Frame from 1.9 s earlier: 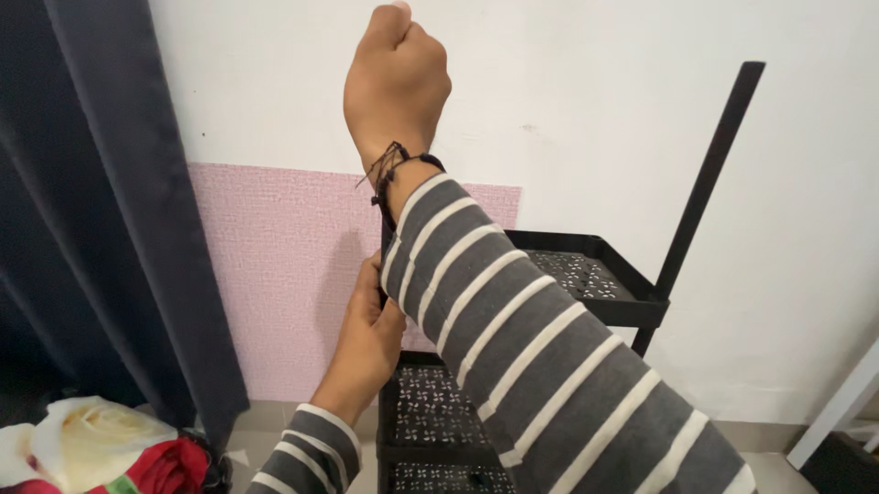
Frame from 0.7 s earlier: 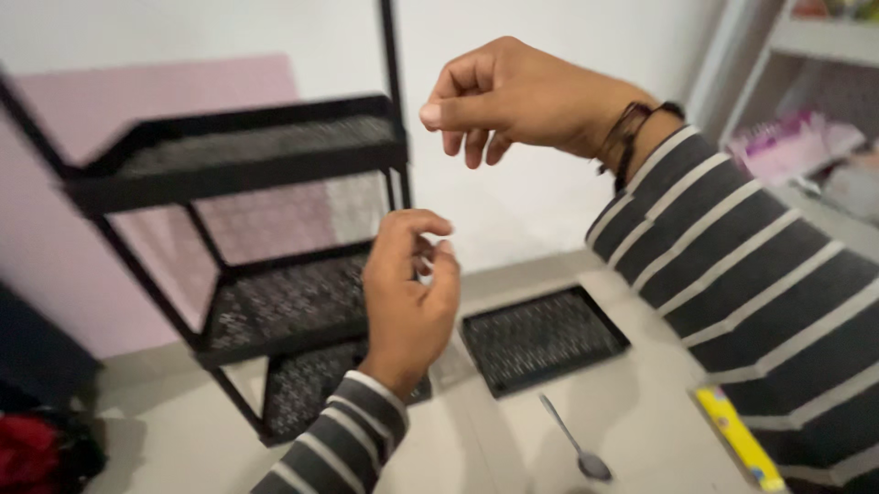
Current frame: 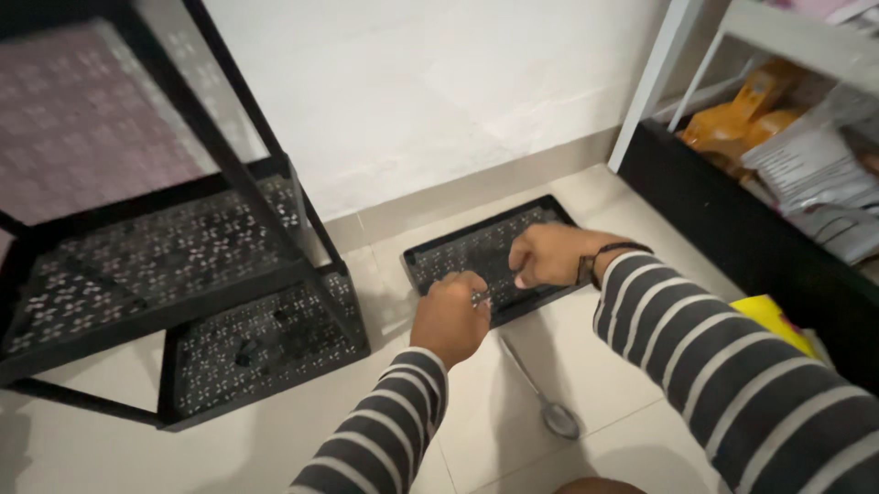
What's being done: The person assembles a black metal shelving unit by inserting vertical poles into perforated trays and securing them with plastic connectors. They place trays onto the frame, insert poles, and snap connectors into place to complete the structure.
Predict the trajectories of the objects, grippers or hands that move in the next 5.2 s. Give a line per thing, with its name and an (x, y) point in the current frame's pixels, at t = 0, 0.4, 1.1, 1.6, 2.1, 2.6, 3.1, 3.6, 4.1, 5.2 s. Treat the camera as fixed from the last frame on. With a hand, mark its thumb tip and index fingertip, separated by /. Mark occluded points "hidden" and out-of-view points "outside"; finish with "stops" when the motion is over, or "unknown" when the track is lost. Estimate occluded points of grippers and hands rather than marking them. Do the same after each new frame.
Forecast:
black tiered shelving rack: (158, 247) (158, 247) (158, 247) (158, 247) (178, 162) (150, 162) (119, 185) (173, 192) (112, 187) (72, 194)
black pole: hidden hidden (497, 304) (525, 114) outside hidden hidden hidden outside hidden
left hand: (485, 305)/(481, 288) (489, 333)/(477, 321) (488, 324)/(477, 307) (415, 228)/(422, 196) outside outside outside outside unknown
right hand: (519, 280)/(514, 270) (523, 307)/(510, 302) (523, 297)/(516, 290) (515, 141)/(526, 145) outside unknown

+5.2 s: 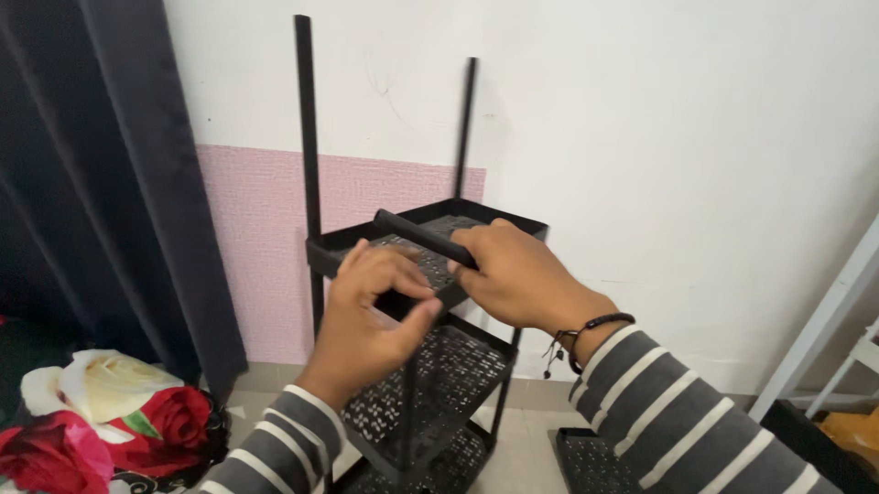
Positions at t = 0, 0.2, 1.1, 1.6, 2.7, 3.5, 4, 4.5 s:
black pole: (446, 248) (422, 240) (359, 101) (330, 134) (316, 162) (329, 166) (324, 174) (319, 140)
left hand: (434, 306)/(421, 304) (384, 283)/(377, 275) (319, 246)/(333, 250) (320, 243)/(337, 245) (327, 248)/(342, 247) (328, 249)/(342, 248) (325, 250)/(340, 253) (321, 244)/(341, 249)
right hand: (453, 269)/(465, 274) (413, 258)/(426, 257) (321, 84)/(311, 106) (298, 76)/(283, 103) (270, 96)/(273, 143) (296, 104)/(290, 142) (292, 118)/(287, 145) (286, 94)/(297, 137)

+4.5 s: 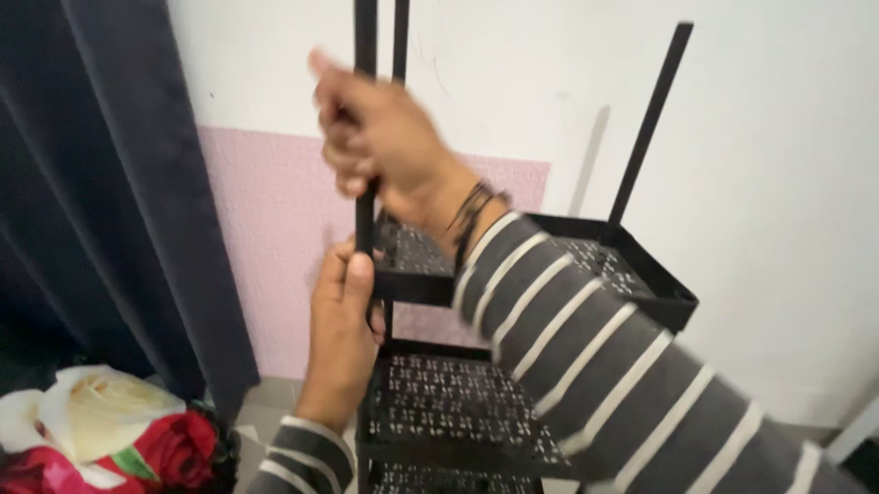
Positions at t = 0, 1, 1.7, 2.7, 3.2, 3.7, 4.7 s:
black tiered shelving rack: (460, 377) (420, 384) (454, 371) (470, 373) (465, 375) (464, 375) (433, 381)
black pole: (365, 117) (346, 96) (350, 127) (359, 100) (368, 96) (368, 100) (479, 128)
left hand: (360, 253)/(383, 257) (357, 267)/(376, 257) (354, 260)/(375, 260) (368, 213)/(366, 204) (412, 162)/(396, 176) (423, 178)/(387, 177) (671, 297)/(645, 247)
right hand: (325, 51)/(337, 112) outside outside/(361, 37) (391, 263)/(420, 276) (397, 277)/(415, 270) (394, 276)/(437, 288) (713, 283)/(722, 269)

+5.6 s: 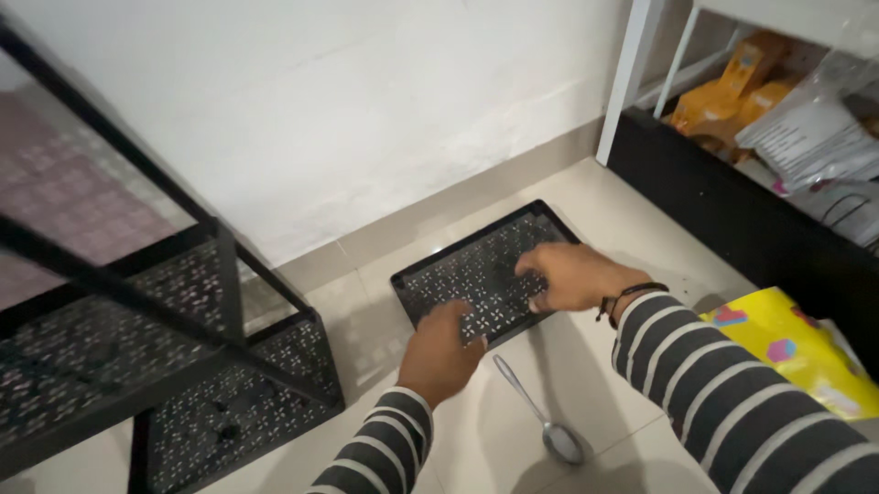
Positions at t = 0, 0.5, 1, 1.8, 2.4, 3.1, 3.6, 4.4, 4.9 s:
black tiered shelving rack: (124, 336) (124, 336) (124, 336) (124, 336) (16, 212) (61, 205) (57, 210) (63, 203) (43, 186)
black pole: hidden (527, 341) (522, 326) outside hidden hidden hidden hidden hidden
left hand: (479, 340)/(463, 309) (495, 368)/(484, 357) (482, 355)/(472, 340) unknown
right hand: (535, 306)/(520, 270) (563, 336)/(551, 322) (557, 331)/(540, 311) outside unknown

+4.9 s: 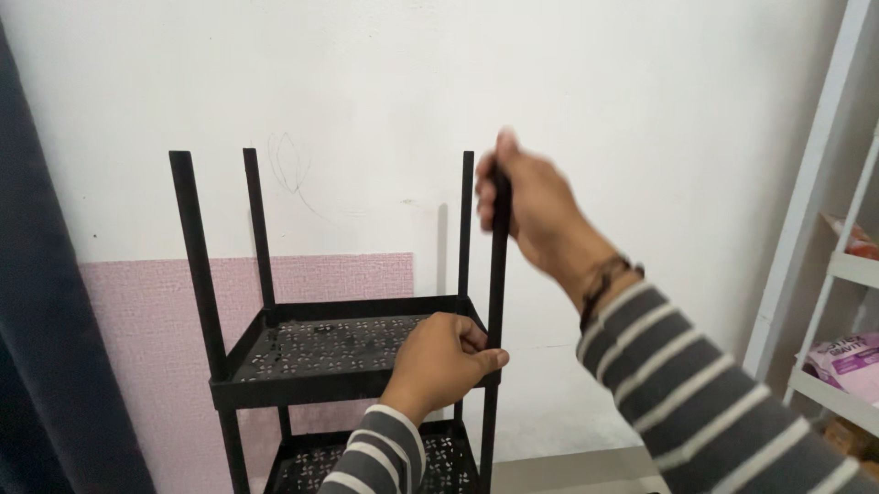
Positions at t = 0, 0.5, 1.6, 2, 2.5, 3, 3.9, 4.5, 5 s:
black tiered shelving rack: (354, 405) (354, 408) (352, 427) (348, 423) (353, 440) (348, 458) (336, 458) outside outside
black pole: (499, 254) (495, 252) (499, 260) (494, 264) (501, 242) (498, 258) (501, 287) (489, 344) (489, 344)
left hand: (504, 359)/(479, 355) (506, 364)/(480, 361) (505, 381)/(474, 373) (508, 374)/(480, 366) (510, 364)/(484, 363) (514, 362)/(487, 363) (509, 370)/(481, 362) (496, 375)/(458, 395) (501, 375)/(464, 402)
right hand: (508, 136)/(486, 177) (502, 134)/(503, 169) (515, 140)/(512, 192) (503, 140)/(503, 200) (527, 195)/(506, 250) (514, 208)/(505, 262) (507, 250)/(495, 295) outside outside

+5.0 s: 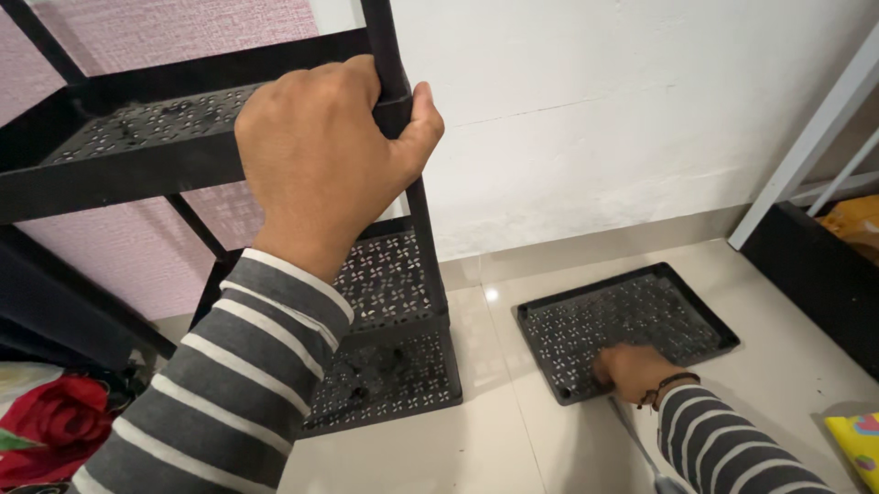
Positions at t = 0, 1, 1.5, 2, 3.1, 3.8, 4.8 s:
black tiered shelving rack: (336, 268) (239, 253) (258, 168) (284, 168) (284, 290) stops
black perforated tray: (626, 329) (626, 329) hidden hidden (572, 345) (573, 343) outside
left hand: (418, 86)/(362, 136) (416, 95)/(362, 144) (423, 25)/(373, 67) (435, 34)/(387, 52) (502, 390)/(482, 375) (501, 379)/(496, 359) outside
right hand: (623, 384)/(603, 375) (560, 354)/(562, 337) outside outside (636, 349)/(642, 342) (654, 366)/(665, 362) outside

